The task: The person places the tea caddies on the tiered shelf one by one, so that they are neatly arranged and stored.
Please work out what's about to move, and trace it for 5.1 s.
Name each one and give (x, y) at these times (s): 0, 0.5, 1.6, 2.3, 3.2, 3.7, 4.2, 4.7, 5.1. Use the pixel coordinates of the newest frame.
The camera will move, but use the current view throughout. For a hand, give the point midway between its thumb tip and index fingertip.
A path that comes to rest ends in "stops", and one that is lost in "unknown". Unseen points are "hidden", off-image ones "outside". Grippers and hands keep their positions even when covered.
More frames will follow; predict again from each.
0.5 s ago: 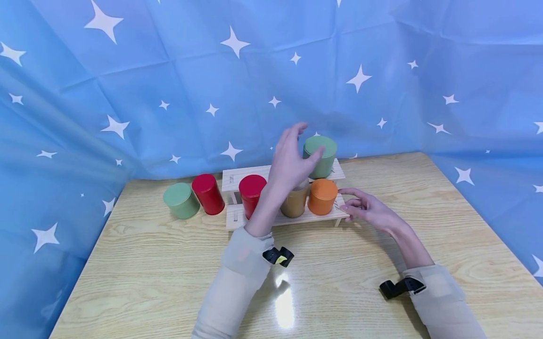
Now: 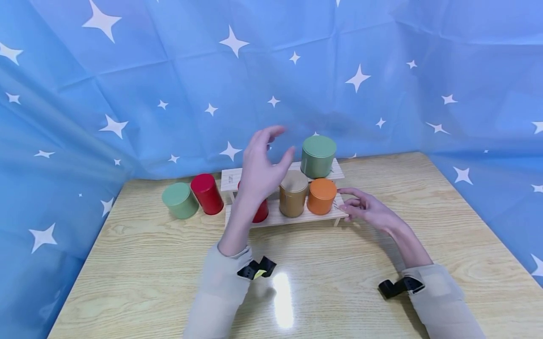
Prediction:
green tea caddy: (180, 201) (180, 201) (180, 201) (180, 201) (172, 195) (160, 180) (182, 165) (225, 158) (246, 149)
left hand: (296, 139) (255, 150) (187, 175) (182, 190) (176, 186) (164, 172) (190, 158) (232, 153) (254, 143)

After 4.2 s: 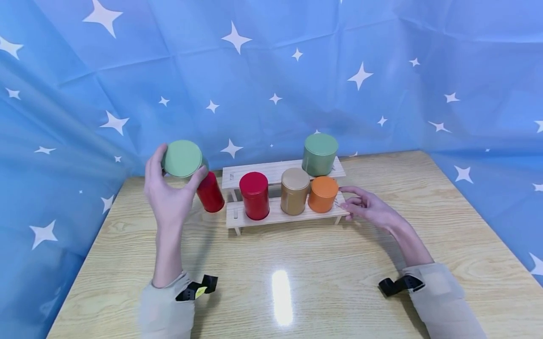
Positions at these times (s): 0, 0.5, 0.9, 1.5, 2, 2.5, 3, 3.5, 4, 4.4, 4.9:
green tea caddy: (184, 162) (227, 156) (249, 146) (273, 140) (280, 149) (284, 155) stops
left hand: (191, 155) (234, 150) (256, 140) (282, 133) (289, 140) (292, 145) (294, 146) (292, 135) (270, 138) (238, 150) (215, 162)

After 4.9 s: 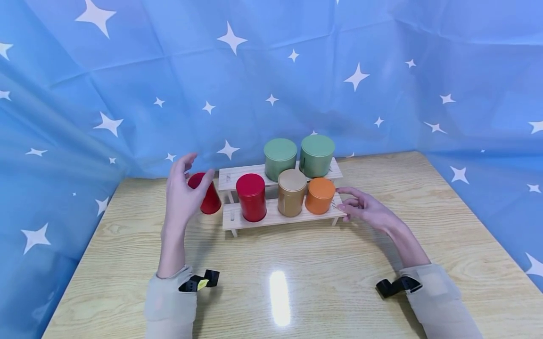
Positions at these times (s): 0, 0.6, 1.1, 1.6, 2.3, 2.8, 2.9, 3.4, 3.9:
tall red tea caddy: (204, 193) (204, 193) (205, 193) (200, 187) (190, 166) (215, 164) (219, 163) (231, 159) (240, 157)
left hand: (211, 164) (207, 181) (210, 188) (205, 182) (196, 160) (223, 156) (227, 156) (241, 152) (249, 151)

